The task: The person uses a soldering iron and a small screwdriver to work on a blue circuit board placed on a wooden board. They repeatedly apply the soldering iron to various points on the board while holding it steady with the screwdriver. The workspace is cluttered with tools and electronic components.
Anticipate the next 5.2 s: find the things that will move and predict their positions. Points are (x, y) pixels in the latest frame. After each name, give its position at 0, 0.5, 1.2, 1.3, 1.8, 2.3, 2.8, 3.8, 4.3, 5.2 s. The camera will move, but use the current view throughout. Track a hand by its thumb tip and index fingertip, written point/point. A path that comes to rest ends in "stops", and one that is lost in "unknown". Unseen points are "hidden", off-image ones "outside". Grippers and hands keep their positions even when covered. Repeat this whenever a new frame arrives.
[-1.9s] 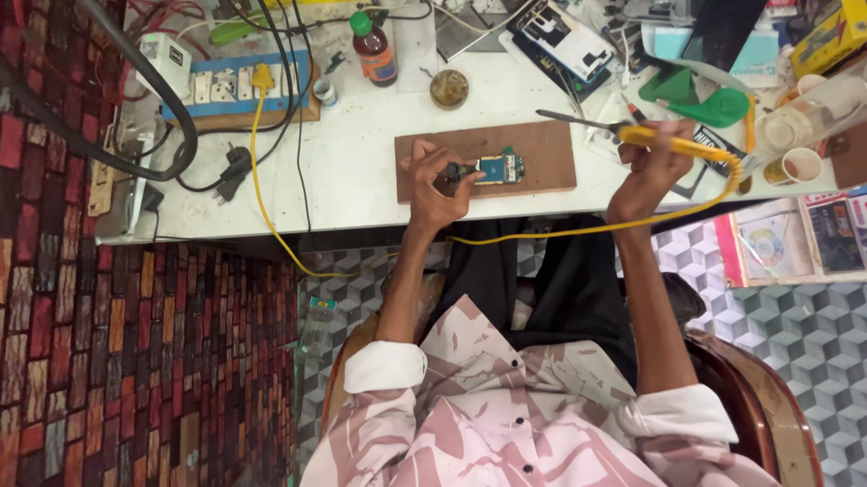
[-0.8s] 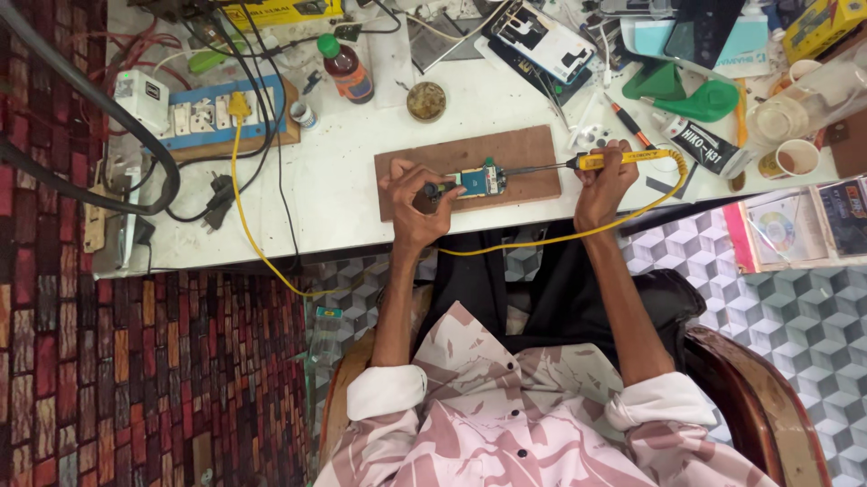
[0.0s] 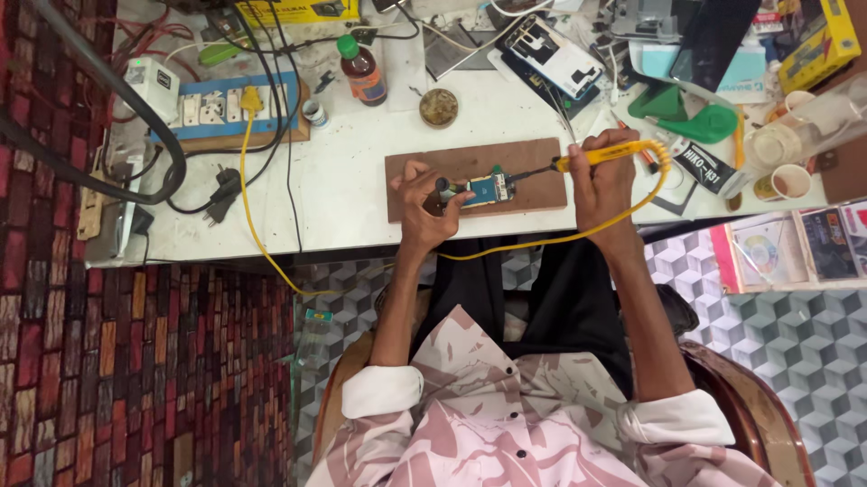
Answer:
yellow soldering iron: (569, 162) (545, 143) (536, 138) (534, 134) (539, 135) (541, 133) (535, 127) (603, 167) (594, 171) (586, 183)
right hand: (573, 148)/(583, 156) (528, 136)/(542, 149) (515, 137)/(548, 141) (513, 135)/(545, 140) (521, 140)/(548, 144) (531, 133)/(536, 134) (519, 131)/(539, 126) (656, 161)/(625, 159) (647, 159)/(617, 163) (634, 172)/(613, 175)

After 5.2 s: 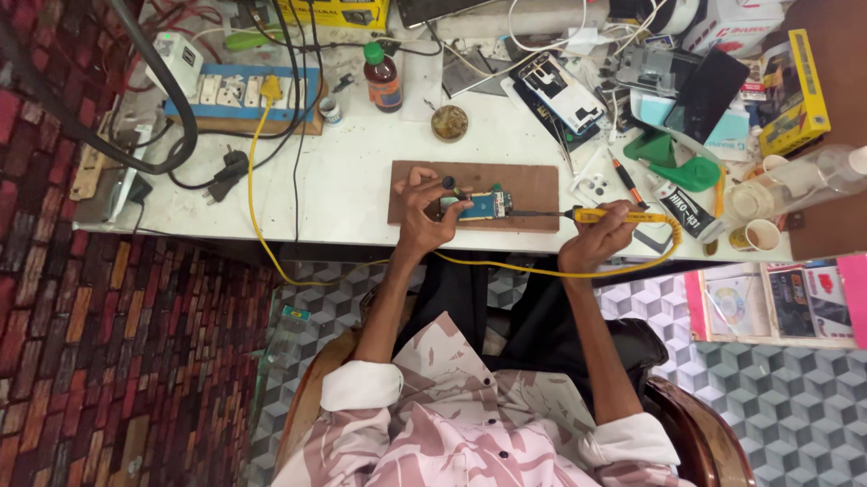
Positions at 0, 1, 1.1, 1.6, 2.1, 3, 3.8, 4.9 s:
yellow soldering iron: (581, 215) (572, 206) (574, 204) (569, 233) (594, 202) (579, 208) stops
right hand: (627, 210)/(607, 211) (609, 196)/(593, 198) (607, 196)/(597, 197) (591, 230)/(584, 231) (629, 205)/(614, 205) (618, 204)/(599, 209) (625, 199)/(601, 205) (627, 202)/(604, 206)

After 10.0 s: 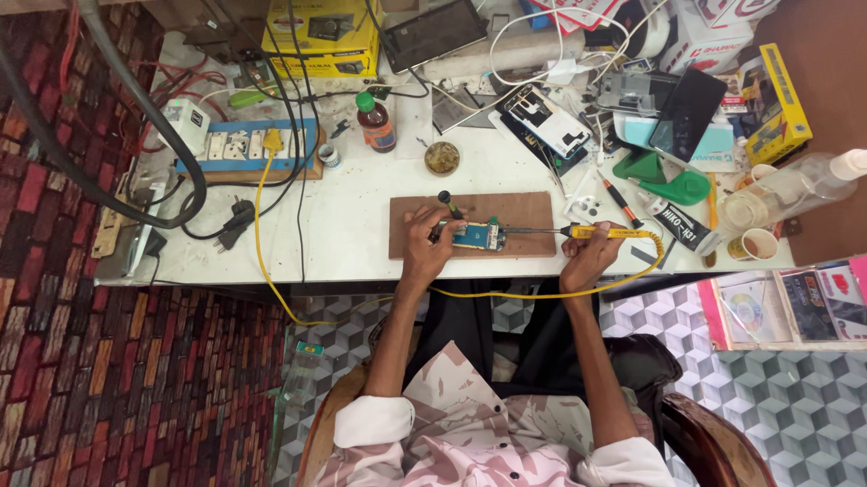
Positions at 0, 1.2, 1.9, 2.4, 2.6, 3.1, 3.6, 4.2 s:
yellow soldering iron: (578, 231) (577, 224) (570, 215) (590, 214) stops
small black and green screwdriver: (452, 208) (452, 203) (452, 198) (424, 195) (428, 195) (423, 193) (417, 187) (414, 192)
left hand: (455, 223)/(463, 217) (457, 218)/(461, 212) (455, 218)/(461, 214) (441, 210)/(443, 198) (443, 206)/(445, 200) (442, 205)/(438, 195) (435, 199)/(432, 190) (430, 197)/(431, 192)
right hand: (608, 224)/(595, 226) (609, 215)/(599, 222) (593, 211)/(585, 213) (618, 218)/(602, 220) (617, 214)/(601, 220) (613, 212)/(603, 217) stops

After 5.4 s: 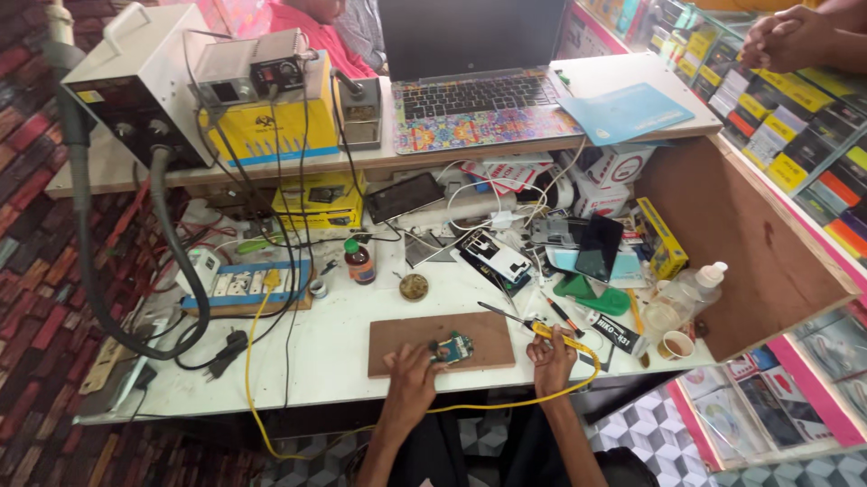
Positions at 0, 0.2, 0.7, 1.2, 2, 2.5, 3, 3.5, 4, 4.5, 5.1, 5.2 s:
yellow soldering iron: (539, 329) (544, 330) (547, 327) (538, 328) (543, 335) (544, 343) (537, 342) (516, 291) (476, 273) (472, 277) (466, 281) (467, 284)
small black and green screwdriver: (429, 350) (428, 343) (411, 337) (413, 331) (413, 338) (416, 344) (408, 340) (406, 346) stops
left hand: (442, 365)/(443, 353) (436, 358)/(437, 348) (423, 349)/(420, 340) (421, 341)/(419, 332) (417, 345)/(421, 337) (419, 348)/(418, 340) (414, 344)/(415, 340) (413, 343)/(412, 338) (413, 345)/(414, 345) stops
right hand: (557, 328)/(554, 333) (561, 329)/(557, 334) (569, 326)/(559, 329) (567, 332)/(552, 334) (578, 337)/(559, 337) (580, 338)/(561, 343) (561, 331)/(554, 342) (536, 287)/(533, 290) (493, 266)/(492, 268) (486, 268)/(486, 272) (480, 278)/(480, 279) (480, 279)/(479, 279)

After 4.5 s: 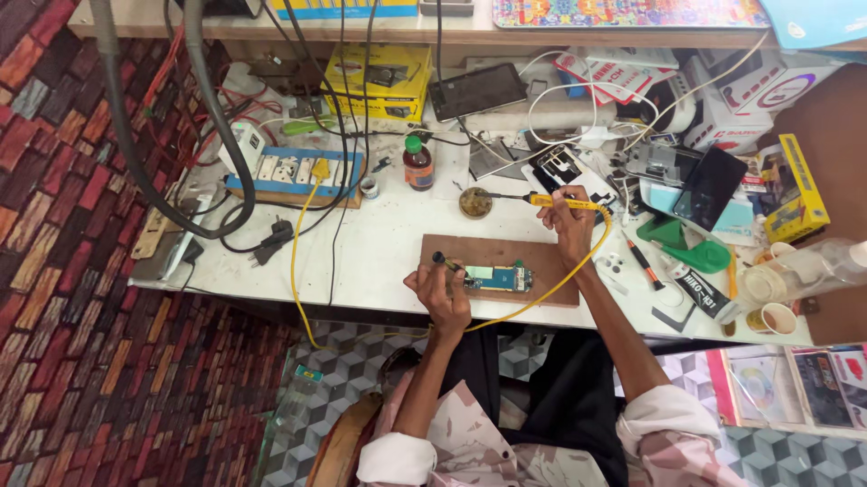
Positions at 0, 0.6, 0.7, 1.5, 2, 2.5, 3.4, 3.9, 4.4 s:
yellow soldering iron: (538, 200) (529, 203) (530, 207) (525, 205) (530, 205) (525, 208) (528, 212) (612, 239) (629, 290)
right hand: (558, 192)/(556, 196) (548, 203)/(546, 203) (548, 204)/(545, 203) (546, 202)/(541, 201) (548, 202)/(543, 203) (543, 204)/(538, 204) (546, 208)/(541, 206) (646, 248)/(620, 243) (675, 300)/(642, 289)

